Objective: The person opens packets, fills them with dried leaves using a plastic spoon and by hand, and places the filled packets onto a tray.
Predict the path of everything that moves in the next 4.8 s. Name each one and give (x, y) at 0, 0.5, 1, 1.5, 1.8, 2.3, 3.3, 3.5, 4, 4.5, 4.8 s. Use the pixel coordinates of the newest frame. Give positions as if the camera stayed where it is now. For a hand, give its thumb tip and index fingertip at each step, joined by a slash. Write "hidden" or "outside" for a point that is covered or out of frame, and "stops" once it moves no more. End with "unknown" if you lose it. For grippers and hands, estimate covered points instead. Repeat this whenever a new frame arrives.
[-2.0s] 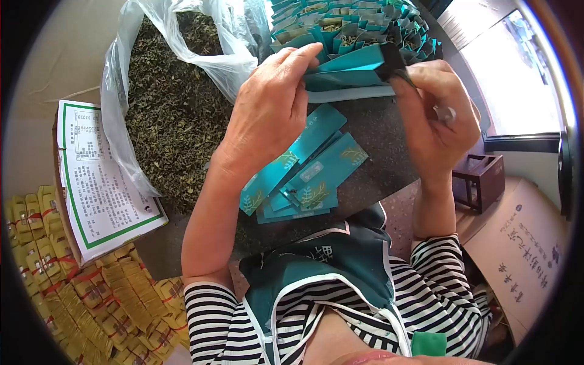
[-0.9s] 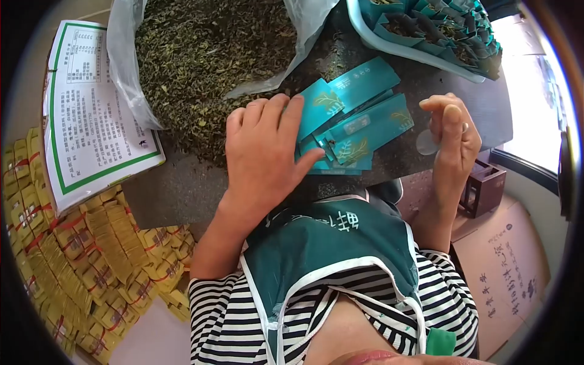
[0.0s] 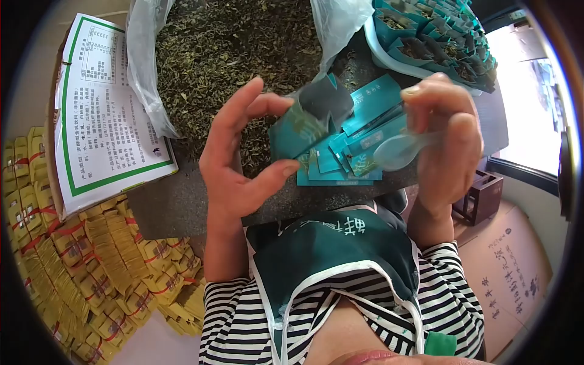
clear plastic spoon: (415, 146) (312, 94) (220, 81) (215, 55) (216, 61) (211, 76) (206, 68) (181, 77) (179, 93) (156, 94) (213, 41)
teal foil packet: (308, 120) (217, 160) (178, 160) (179, 143) (182, 132) (193, 125) (208, 98) (200, 104) (190, 110) (184, 115) (176, 114)
left hand: (298, 163)/(256, 77) (226, 182)/(165, 148) (190, 180)/(140, 161) (192, 163)/(143, 141) (196, 150)/(147, 126) (206, 139)/(167, 108) (226, 104)/(191, 87) (222, 108)/(187, 91) (205, 113)/(179, 100) (204, 121)/(169, 104) (198, 122)/(162, 105)
right hand: (454, 111)/(400, 87) (345, 54)/(329, 69) (214, 68)/(220, 66) (217, 31)/(217, 44) (215, 31)/(217, 53) (210, 57)/(217, 76) (202, 48)/(207, 60) (184, 63)/(181, 64) (205, 92)/(187, 87) (196, 109)/(163, 105) (217, 23)/(215, 18)

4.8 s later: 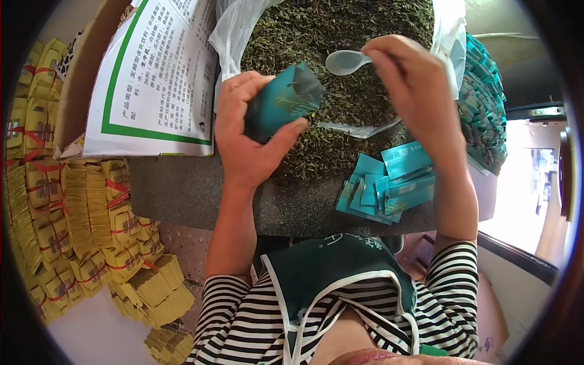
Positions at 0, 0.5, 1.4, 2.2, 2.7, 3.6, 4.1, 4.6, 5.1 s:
clear plastic spoon: (360, 60) (305, 57) hidden (299, 99) (362, 86) (409, 141) (457, 212) (496, 248) (508, 217)
teal foil packet: (283, 102) (262, 98) (288, 111) (290, 121) (292, 113) (345, 149) (437, 195) (500, 219) (513, 187)
left hand: (299, 121)/(274, 84) (281, 114)/(250, 82) (304, 118)/(280, 87) (315, 133)/(286, 93) (309, 141)/(302, 95) (369, 165)/(350, 121) (436, 199)/(451, 176) (464, 212)/(482, 203) (486, 169)/(498, 163)
right hand: (376, 51)/(371, 44) (312, 42)/(307, 49) (317, 74)/(318, 79) (337, 112)/(319, 104) (389, 91)/(375, 81) (428, 160)/(422, 151) (441, 205)/(457, 196) (503, 232)/(508, 229) (519, 199)/(521, 193)

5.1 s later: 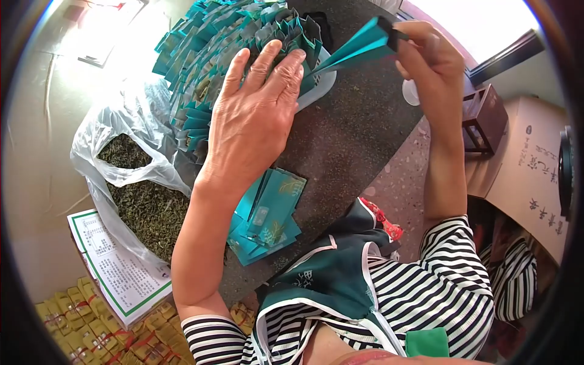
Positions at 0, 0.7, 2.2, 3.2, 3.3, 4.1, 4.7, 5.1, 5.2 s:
clear plastic spoon: (413, 88) hidden (181, 259) (163, 286) (166, 288) (154, 257) (148, 235) (146, 260) (137, 257)
teal foil packet: (358, 47) (318, 67) hidden hidden hidden hidden hidden hidden hidden
teal foil packet: (276, 206) (276, 206) (212, 266) (188, 283) (188, 285) (181, 276) (170, 263) stops
left hand: (292, 103)/(297, 70) (229, 218)/(219, 201) (225, 272)/(181, 265) (196, 289)/(171, 281) (196, 291)/(170, 283) (188, 279)/(169, 277) (178, 266)/(159, 267) (178, 259)/(161, 260) (175, 262)/(158, 263)
right hand: (395, 41)/(386, 29) (331, 69)/(327, 61) (170, 261)/(191, 248) (157, 292)/(170, 280) (164, 297)/(173, 283) (160, 222)/(168, 219) (135, 228)/(146, 229) (150, 257)/(148, 258) (139, 254)/(139, 256)

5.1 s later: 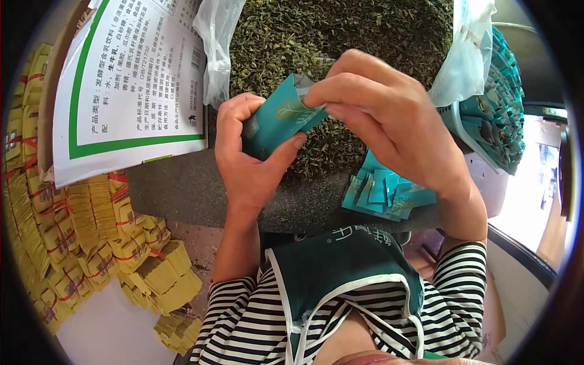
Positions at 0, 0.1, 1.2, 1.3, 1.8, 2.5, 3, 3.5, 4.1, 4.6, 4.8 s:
clear plastic spoon: (308, 93) (323, 74) (334, 48) (330, 59) (271, 100) (419, 139) (486, 235) (497, 264) (518, 211) (503, 209) (497, 208)
teal foil packet: (283, 119) (275, 117) (255, 115) (257, 115) (269, 127) (310, 151) (459, 229) (505, 239) (526, 181) (499, 157) hidden
left hand: (297, 135)/(265, 106) (290, 133)/(254, 105) (272, 130)/(231, 106) (275, 128)/(234, 105) (291, 144)/(248, 112) (268, 179)/(340, 125) (438, 237)/(449, 200) (476, 246)/(494, 222) (515, 167)/(520, 165) (531, 192)/(543, 191) (466, 205)/(483, 190)
right hand: (338, 103)/(325, 97) (363, 87)/(345, 81) (348, 21)/(332, 36) (343, 33)/(330, 50) (311, 112)/(292, 102) (432, 171)/(434, 153) (488, 242)/(492, 236) (510, 249)/(514, 246) (529, 192)/(532, 187) (505, 168)/(506, 162) (514, 185)/(513, 179)

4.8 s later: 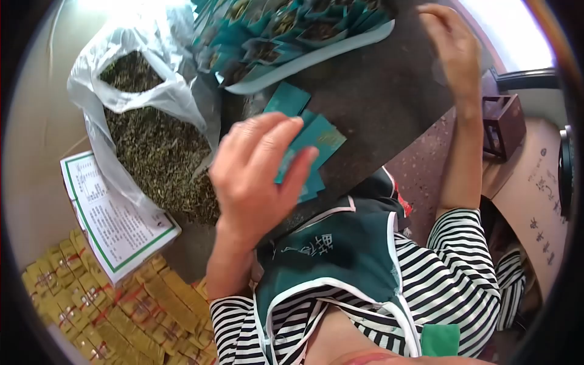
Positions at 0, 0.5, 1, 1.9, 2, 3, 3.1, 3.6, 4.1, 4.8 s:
clear plastic spoon: (442, 71) (438, 111) (241, 201) (166, 216) (152, 208) (139, 162) (136, 166) (151, 161) (163, 158) (137, 170)
teal foil packet: (312, 148) (281, 171) (220, 222) (179, 223) (169, 222) (154, 216) (156, 215) (158, 215) (152, 218) (152, 215)
left hand: (308, 151)/(293, 120) (293, 187)/(256, 150) (252, 230)/(189, 211) (198, 231)/(168, 216) (185, 229)/(160, 217) (168, 216)/(150, 216) (171, 213)/(151, 215) (174, 210)/(154, 212) (166, 216)/(149, 219) (167, 212)/(149, 217)
right hand: (429, 16)/(423, 11) (496, 77)/(444, 58) (264, 208)/(273, 190) (155, 207)/(180, 208) (137, 195)/(163, 196) (126, 150)/(140, 156) (122, 153)/(137, 159) (141, 212)/(140, 211) (151, 151)/(161, 143) (120, 158)/(135, 164)

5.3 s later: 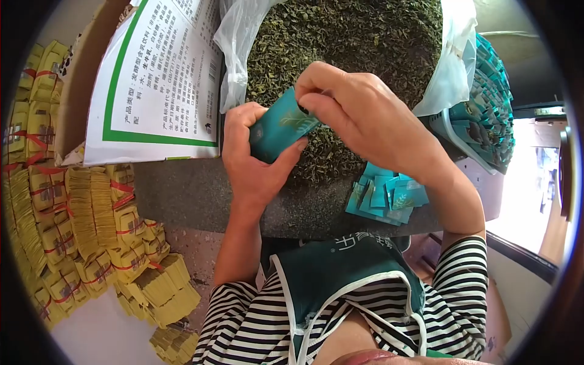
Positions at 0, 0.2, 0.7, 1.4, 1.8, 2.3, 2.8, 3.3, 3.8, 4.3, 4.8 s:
clear plastic spoon: (318, 81) (301, 97) (384, 113) (480, 226) (503, 244) (517, 206) (505, 196) (500, 205) (495, 214) (490, 222) (489, 212)
teal foil packet: (281, 126) (281, 126) (297, 134) (460, 225) (518, 218) (528, 189) (515, 174) (513, 173) (508, 170) stops
teal foil packet: (412, 159) (412, 159) (412, 159) (412, 159) (412, 159) (412, 159) (412, 159) (412, 159) (412, 159) (434, 168) (414, 198)
left hand: (301, 138)/(269, 113) (302, 143)/(267, 116) (292, 166)/(300, 107) (453, 232)/(443, 211) (478, 211)/(490, 202) (504, 170)/(510, 163) (504, 167)/(511, 164) (509, 189)/(518, 174) (441, 178)/(449, 162) (433, 184)/(456, 157) (422, 219)/(448, 192)
right hand: (309, 98)/(314, 95) (329, 115)/(326, 100) (400, 130)/(395, 116) (463, 231)/(470, 223) (513, 229)/(518, 223) (526, 190)/(528, 182) (511, 170)/(512, 164) (511, 168)/(513, 164) (503, 171)/(506, 165) (510, 220)/(503, 206) (516, 223)/(494, 211)

